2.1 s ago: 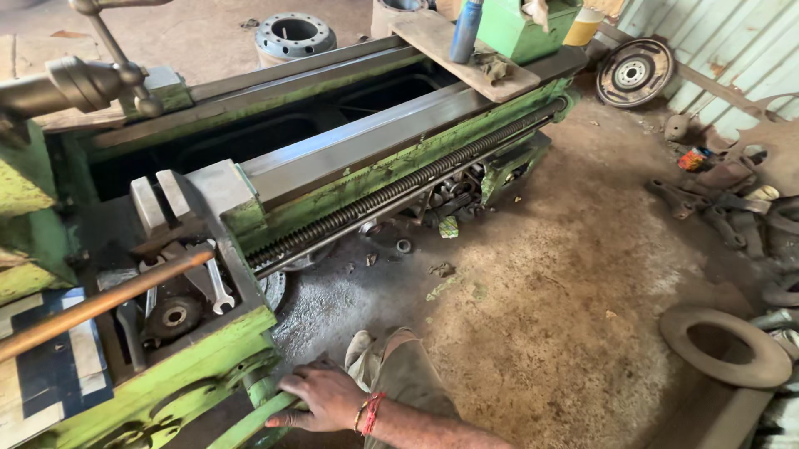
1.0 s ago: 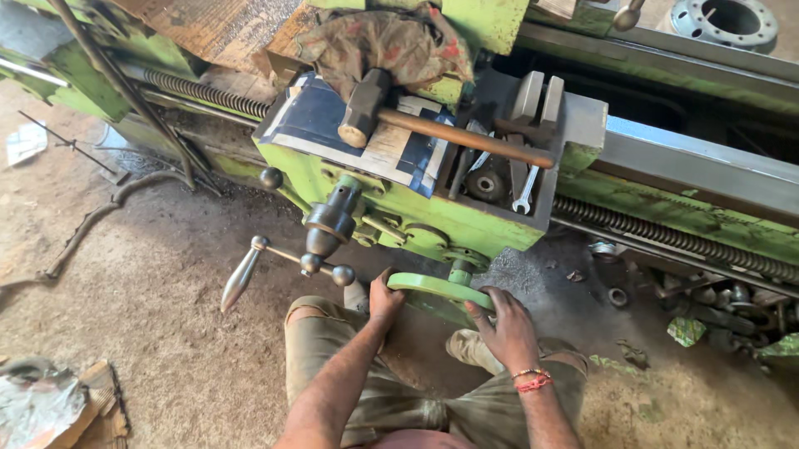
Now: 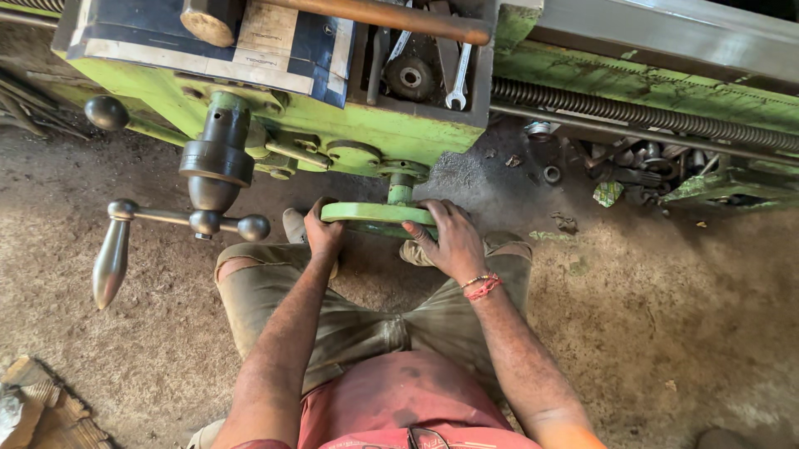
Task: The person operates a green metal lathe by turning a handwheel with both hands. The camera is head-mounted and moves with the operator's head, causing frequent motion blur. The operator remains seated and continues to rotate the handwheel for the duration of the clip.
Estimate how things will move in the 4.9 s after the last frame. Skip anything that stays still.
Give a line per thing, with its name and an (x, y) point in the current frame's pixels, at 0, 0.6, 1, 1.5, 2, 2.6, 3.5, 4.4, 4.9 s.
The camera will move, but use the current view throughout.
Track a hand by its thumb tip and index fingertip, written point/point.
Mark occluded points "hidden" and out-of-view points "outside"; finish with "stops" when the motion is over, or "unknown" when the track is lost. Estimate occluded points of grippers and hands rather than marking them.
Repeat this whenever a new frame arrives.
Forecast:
green lathe handwheel: (378, 220) (379, 219) (379, 221) (375, 221) (386, 215) (415, 222) (410, 224) stops
left hand: (342, 211)/(339, 204) (342, 211)/(341, 204) (344, 208)/(342, 208) (343, 210)/(341, 210) (364, 221)/(359, 193) (384, 208)/(367, 206) (376, 204)/(361, 212) (370, 205)/(356, 212) (370, 204)/(355, 212)
right hand: (405, 227)/(424, 204) (405, 227)/(425, 205) (404, 228)/(424, 204) (403, 228)/(424, 205) (401, 226)/(425, 200) (434, 232)/(452, 207) (447, 230)/(459, 216) (443, 233)/(453, 220) (441, 225)/(456, 219)

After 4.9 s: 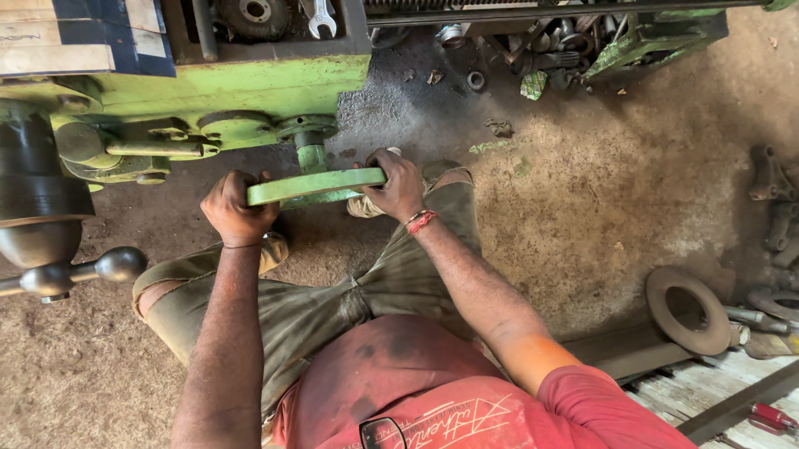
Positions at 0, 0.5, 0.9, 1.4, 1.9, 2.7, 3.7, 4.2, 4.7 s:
left hand: (267, 174)/(252, 188) (268, 173)/(251, 179) (274, 174)/(255, 182) (271, 178)/(254, 184) (266, 175)/(251, 186) (251, 184)/(238, 193) (254, 172)/(241, 183) (266, 180)/(247, 173) (275, 176)/(259, 170)
right hand: (359, 177)/(373, 167) (360, 171)/(373, 163) (365, 170)/(380, 165) (367, 182)/(373, 163) (360, 195)/(366, 148) (246, 295)/(211, 275) (271, 218)/(280, 172) (271, 203)/(294, 160) (276, 203)/(299, 170)

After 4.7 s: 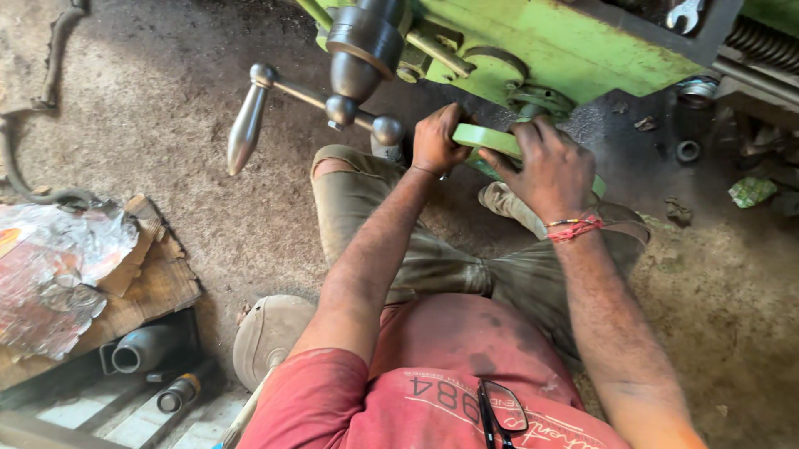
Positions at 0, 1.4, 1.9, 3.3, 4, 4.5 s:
left hand: (470, 134)/(463, 122) (482, 156)/(485, 130) (489, 136)/(471, 135) (481, 131)/(463, 134) (480, 125)/(461, 131) (476, 123)/(461, 127)
right hand: (482, 155)/(519, 137) (516, 168)/(550, 156) (533, 177)/(559, 156) (555, 166)/(573, 162) (552, 173)/(569, 160) (551, 174)/(569, 159)

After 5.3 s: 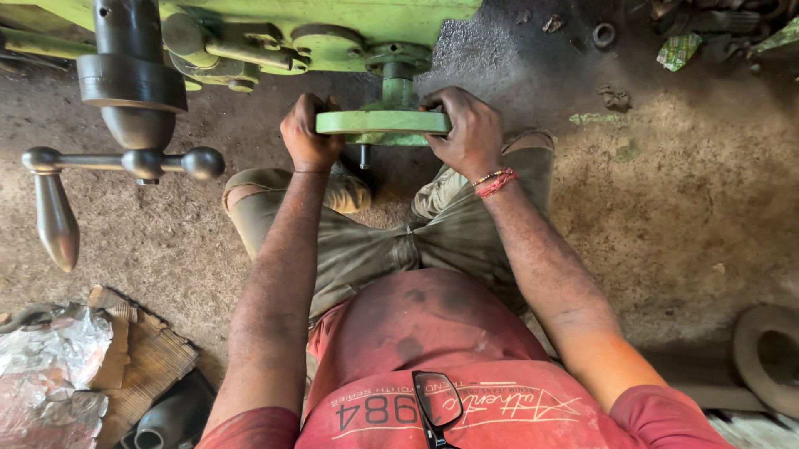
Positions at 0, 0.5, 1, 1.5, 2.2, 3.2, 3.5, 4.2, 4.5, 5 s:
left hand: (333, 99)/(321, 112) (335, 100)/(322, 114) (334, 99)/(322, 115) (334, 100)/(321, 115) (332, 114)/(319, 109) (366, 140)/(320, 84) (374, 126)/(306, 74) (365, 133)/(326, 97) (366, 130)/(328, 96) (362, 135)/(326, 101)
right hand: (423, 125)/(433, 103) (425, 128)/(433, 106) (417, 120)/(432, 101) (420, 126)/(428, 100) (414, 133)/(421, 98) (441, 129)/(446, 110) (441, 129)/(444, 111) (433, 139)/(452, 112) (439, 136)/(452, 112) (437, 133)/(449, 113)

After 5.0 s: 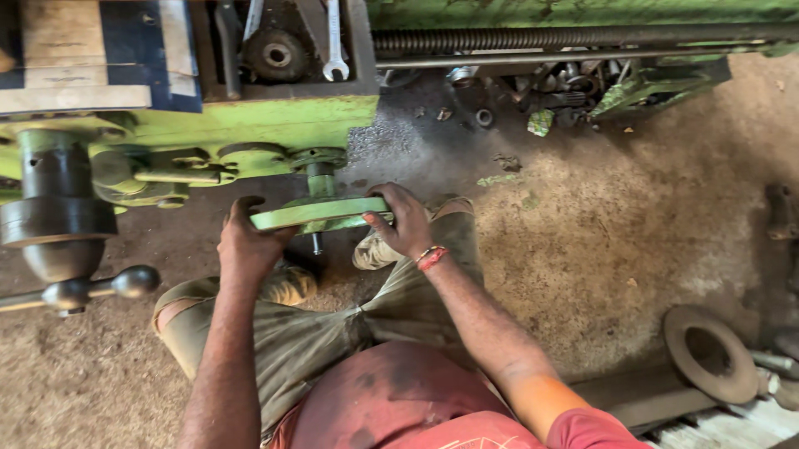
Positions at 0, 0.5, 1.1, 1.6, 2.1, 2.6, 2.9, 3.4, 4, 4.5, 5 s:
right hand: (363, 214)/(372, 194) (360, 219)/(370, 197) (358, 218)/(369, 197) (357, 217)/(370, 197) (357, 216)/(370, 196) (354, 218)/(369, 196) (352, 218)/(367, 197) (350, 218)/(366, 196) (346, 219)/(363, 197) stops

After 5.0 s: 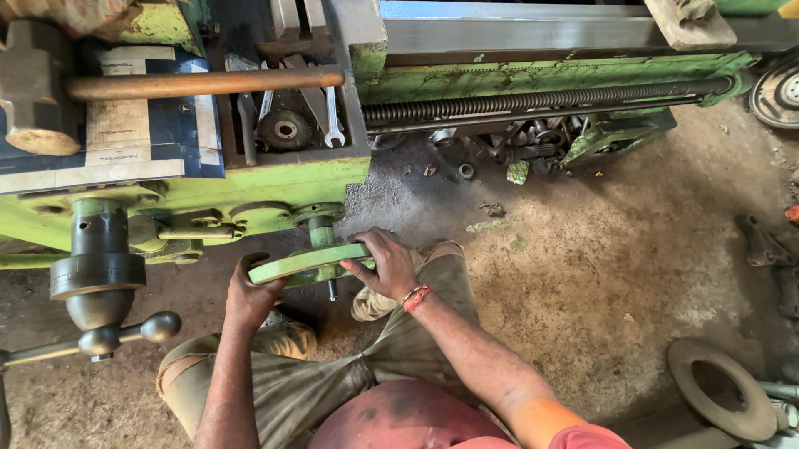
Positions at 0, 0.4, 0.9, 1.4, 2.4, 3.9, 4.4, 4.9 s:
right hand: (342, 263)/(357, 242) (341, 263)/(357, 242) (339, 264)/(356, 242) (337, 264)/(354, 242) (344, 264)/(357, 238) (369, 259)/(375, 243) stops

